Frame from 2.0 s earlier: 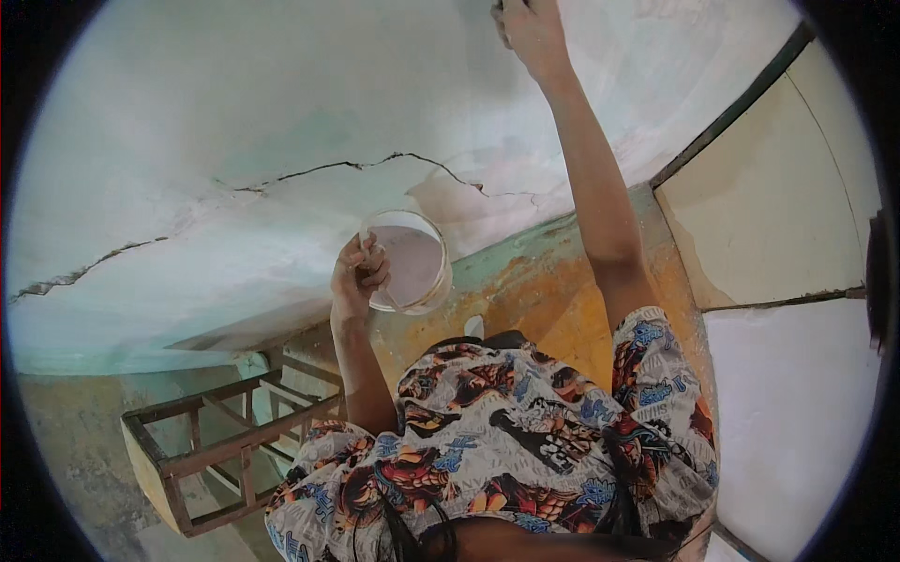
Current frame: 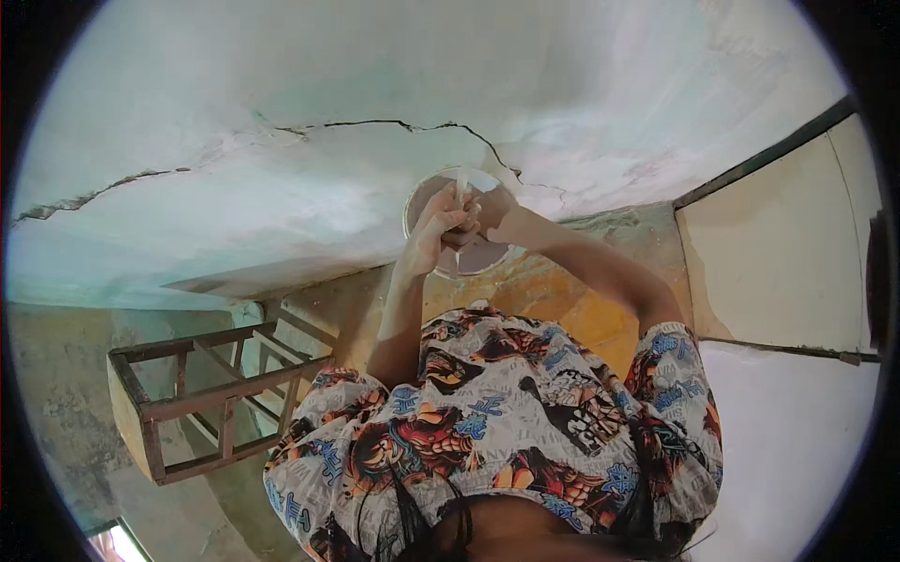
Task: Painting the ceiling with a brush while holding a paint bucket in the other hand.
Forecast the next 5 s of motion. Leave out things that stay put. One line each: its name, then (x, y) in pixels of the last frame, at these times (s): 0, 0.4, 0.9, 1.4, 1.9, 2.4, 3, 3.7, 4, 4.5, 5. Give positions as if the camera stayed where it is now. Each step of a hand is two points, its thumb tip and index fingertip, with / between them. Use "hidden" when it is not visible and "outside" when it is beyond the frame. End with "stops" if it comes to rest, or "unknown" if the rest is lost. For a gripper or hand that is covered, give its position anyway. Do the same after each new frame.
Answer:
white paint bucket: (461, 225) (464, 220) (465, 218) (453, 207) (459, 209) (468, 199) (468, 208) (454, 207) (442, 211) stops
paintbrush with dark handle: hidden (503, 216) (532, 213) (529, 207) (507, 232) (515, 227) (515, 230) (504, 227) (523, 163) outside outside
left hand: (458, 209)/(465, 197) (464, 211)/(466, 204) (465, 204)/(467, 197) (438, 188)/(444, 185) (439, 190)/(447, 187) (449, 182)/(452, 181) (449, 186)/(453, 183) (425, 183)/(431, 181) (409, 181)/(418, 178) (407, 185)/(417, 181) (407, 189)/(414, 185)
right hand: (464, 222)/(451, 213) (543, 229)/(545, 220) (568, 235)/(567, 234) (555, 228)/(556, 222) (538, 257)/(537, 250) (543, 253)/(542, 246) (540, 258)/(539, 248) (535, 251)/(532, 234) (545, 198)/(550, 178) (578, 30)/outside (572, 22)/outside

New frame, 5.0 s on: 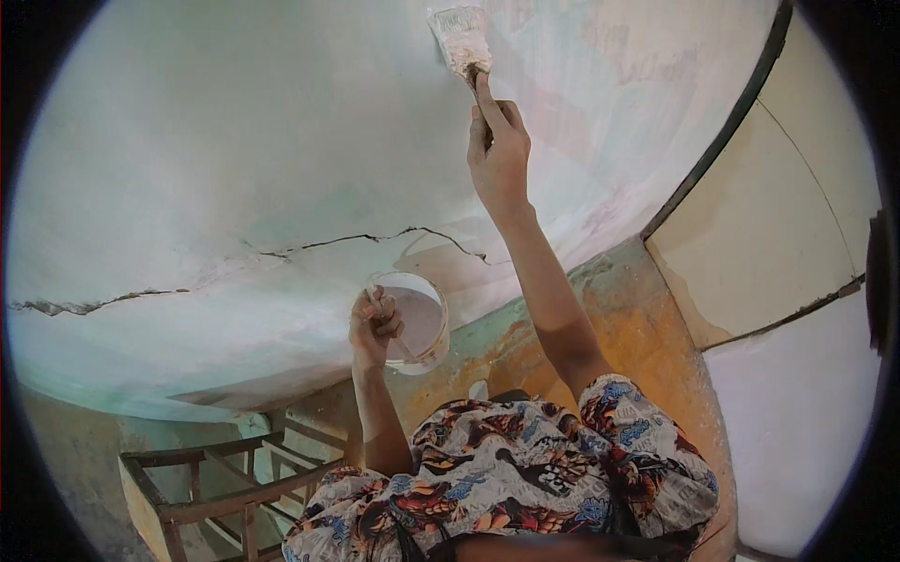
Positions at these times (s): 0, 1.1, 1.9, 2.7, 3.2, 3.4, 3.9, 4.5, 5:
white paint bucket: (406, 322) (410, 316) (408, 314) (387, 324) (387, 325) (401, 317) (403, 313) (393, 315) (393, 315)
paintbrush with dark handle: (471, 65) (488, 274) (546, 48) (492, 271) (483, 179) (489, 190) (499, 209) (477, 210) (489, 56)
left hand: (372, 304)/(378, 299) (372, 303)/(380, 297) (371, 297)/(381, 289) (351, 309)/(359, 303) (352, 306)/(360, 299) (362, 295)/(371, 291) (364, 293)/(372, 291) (354, 295)/(367, 288) (353, 295)/(361, 293)
right hand: (478, 119)/(479, 78) (492, 291)/(491, 278) (526, 49)/(527, 30) (498, 285)/(495, 275) (501, 182)/(496, 176) (508, 24)/(527, 27) (505, 234)/(501, 210) (493, 216)/(487, 206) (461, 33)/(453, 7)

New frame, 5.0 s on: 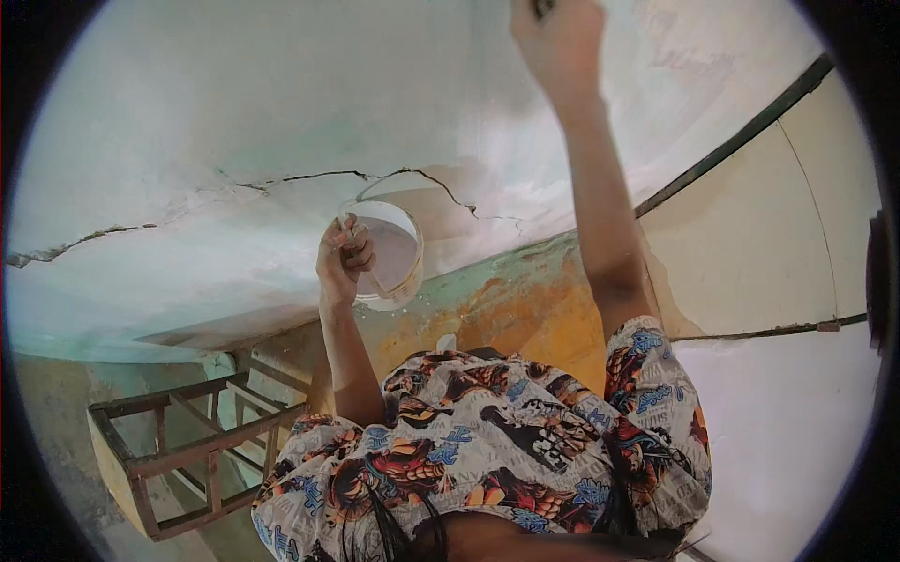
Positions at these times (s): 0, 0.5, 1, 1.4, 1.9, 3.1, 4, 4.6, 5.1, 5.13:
white paint bucket: (381, 254) (387, 252) (387, 252) (400, 254) (392, 266) (408, 275) (400, 263) (387, 276) (386, 266) (385, 265)
paintbrush with dark handle: (540, 6) (475, 233) (558, 27) (489, 158) (479, 246) (451, 268) (444, 271) (440, 273) (449, 282) (449, 281)
left hand: (341, 230)/(349, 228) (348, 226)/(360, 222) (350, 227)/(356, 224) (352, 235)/(361, 232) (357, 257)/(365, 252) (384, 281)/(388, 265) (400, 269)/(410, 249) (384, 260)/(390, 253) (383, 250)/(391, 243) (383, 250)/(391, 243)
right hand: outside (477, 248)/(476, 233) (549, 52)/(558, 40) (487, 171)/(480, 176) (488, 261)/(480, 272) (475, 271)/(487, 269) (405, 286)/(391, 280) (460, 285)/(464, 281) (469, 298)/(472, 287) (468, 299)/(472, 289)

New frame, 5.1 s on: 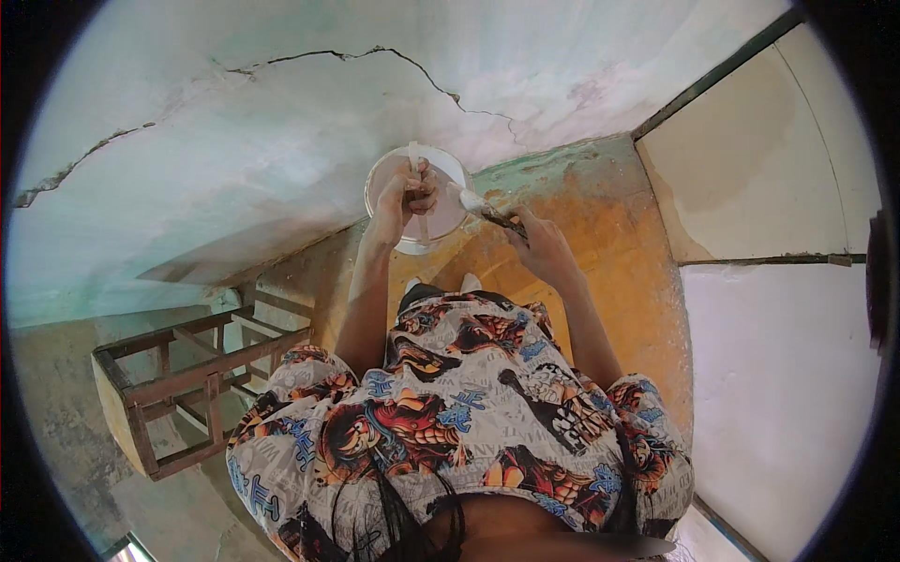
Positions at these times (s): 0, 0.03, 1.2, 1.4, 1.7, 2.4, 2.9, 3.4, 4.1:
white paint bucket: (418, 198) (417, 197) (418, 187) (412, 185) (405, 194) (384, 199) (397, 190) (396, 185) (383, 192)
paintbrush with dark handle: (488, 212) (488, 211) (474, 201) (474, 200) (472, 208) (457, 210) (466, 197) outside outside
left hand: (414, 182)/(424, 172) (414, 181)/(424, 172) (408, 168)/(413, 161) (398, 170)/(407, 160) (393, 179)/(400, 166) (375, 186)/(381, 174) (376, 171)/(384, 155) (366, 156)/(375, 136) (347, 172)/(357, 152)
right hand: (509, 232)/(513, 220) (509, 233)/(513, 221) (496, 227)/(495, 213) (493, 227)/(493, 213) (491, 227)/(491, 212) (475, 231)/(475, 216) (484, 222)/(491, 189) (623, 9)/outside outside

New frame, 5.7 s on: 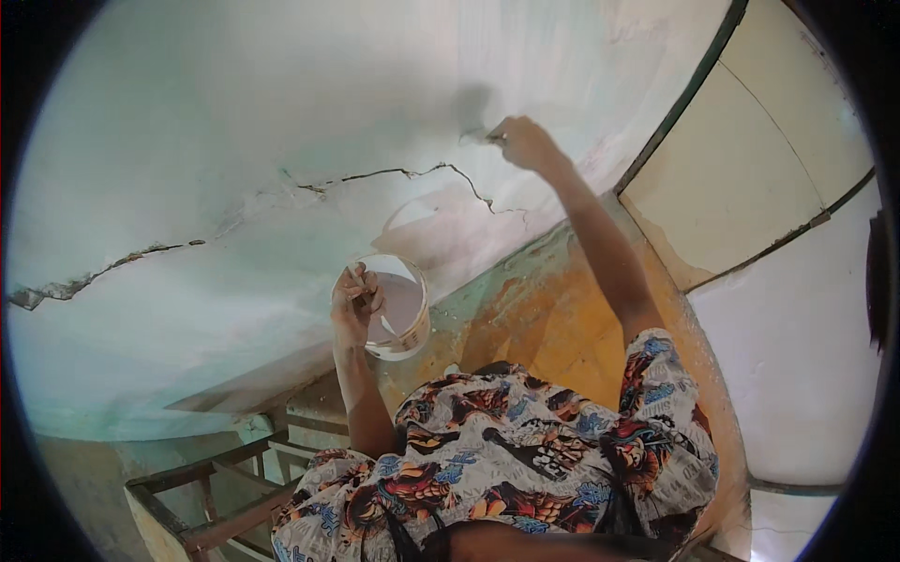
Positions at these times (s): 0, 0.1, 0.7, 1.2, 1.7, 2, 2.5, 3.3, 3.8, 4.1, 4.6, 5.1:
white paint bucket: (388, 306) (382, 306) (383, 294) (375, 298) (381, 296) (393, 302) (388, 292) (383, 295) (391, 290) (381, 304) (360, 309) (368, 303)
paintbrush with dark handle: (487, 138) (496, 80) outside (493, 205) (500, 110) (494, 100) (484, 81) outside (502, 32) (500, 212) (505, 0) (495, 158)
left hand: (358, 288)/(361, 275) (353, 288)/(356, 275) (348, 280)/(353, 269) (345, 284)/(348, 274) (348, 284)/(351, 270) (358, 282)/(363, 271) (358, 283)/(360, 271) (355, 279)/(357, 272) (353, 281)/(357, 268) (348, 289)/(350, 274) (325, 298)/(327, 285) (326, 293)/(330, 280)
right hand: (499, 143)/(494, 140) (512, 83)/(502, 76) outside (498, 212)/(496, 207) (502, 118)/(499, 113) outside (491, 108)/(490, 87) (517, 12)/(516, 3) (506, 56)/(504, 39) (504, 221)/(505, 218) (522, 7)/outside outside

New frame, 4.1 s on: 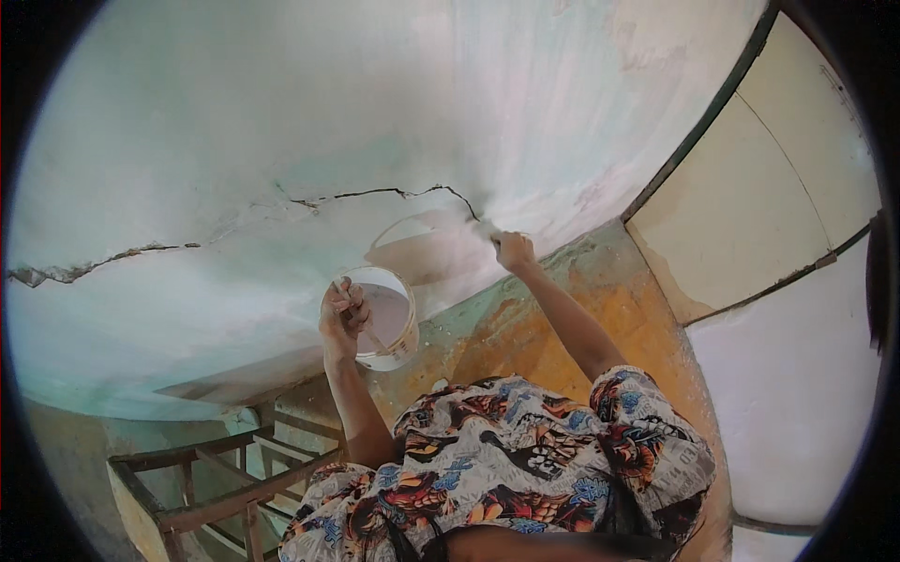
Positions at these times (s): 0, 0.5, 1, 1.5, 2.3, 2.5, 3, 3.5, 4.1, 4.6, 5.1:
white paint bucket: (375, 318) (354, 321) (362, 316) (358, 316) (366, 309) (364, 305) (371, 302) (372, 306) (380, 303) (390, 306) (403, 301)
paintbrush with dark handle: (491, 235) (508, 32) (489, 183) (476, 265) (453, 187) (464, 244) (468, 212) (472, 228) (457, 235) (477, 217) (463, 152)
left hand: (345, 301)/(347, 288) (321, 309)/(323, 297) (323, 304)/(326, 292) (328, 304)/(330, 291) (326, 302)/(330, 291) (330, 299)/(332, 287) (330, 293)/(332, 282) (331, 292)/(335, 282) (338, 295)/(340, 285) (351, 294)/(353, 286) (360, 292)/(362, 284)
right hand: (494, 243)/(496, 241) (524, 40)/(522, 31) outside (480, 271)/(478, 260) (456, 200)/(446, 209) (468, 254)/(460, 263) (470, 218)/(459, 227) (477, 228)/(475, 243) (459, 244)/(457, 253) (479, 215)/(478, 236) (472, 165)/(459, 174)

